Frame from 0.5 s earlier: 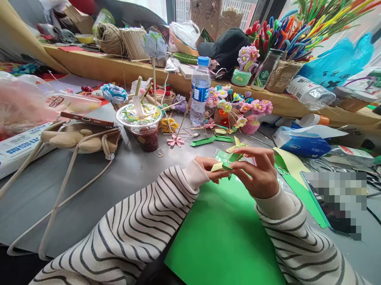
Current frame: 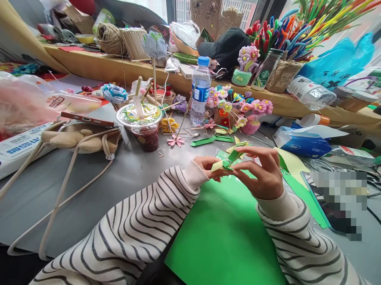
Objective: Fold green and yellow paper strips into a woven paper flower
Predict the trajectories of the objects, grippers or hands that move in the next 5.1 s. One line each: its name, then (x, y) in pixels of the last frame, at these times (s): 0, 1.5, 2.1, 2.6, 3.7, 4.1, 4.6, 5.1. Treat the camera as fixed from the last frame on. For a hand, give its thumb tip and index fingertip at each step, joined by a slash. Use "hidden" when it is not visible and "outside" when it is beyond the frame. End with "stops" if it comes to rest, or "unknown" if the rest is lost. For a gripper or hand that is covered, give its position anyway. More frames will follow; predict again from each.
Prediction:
left hand: (230, 173)/(227, 170) (227, 166)/(219, 151) (229, 166)/(224, 155) (229, 165)/(222, 155) (232, 168)/(223, 160) (231, 171)/(223, 161) (230, 171)/(223, 162) (228, 168)/(221, 160)
right hand: (232, 168)/(234, 169) (231, 164)/(229, 157) (233, 164)/(230, 158) (231, 164)/(229, 154) (233, 164)/(229, 163) (232, 167)/(229, 165) (231, 166)/(229, 167) (229, 162)/(227, 160)

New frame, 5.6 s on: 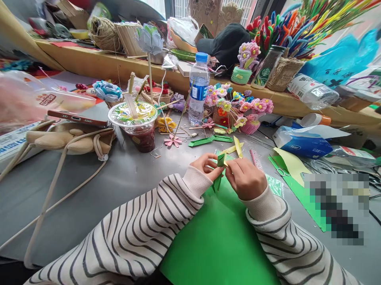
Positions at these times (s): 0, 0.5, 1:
right hand: (227, 166)/(227, 166) (229, 166)/(226, 158) (231, 167)/(226, 159)

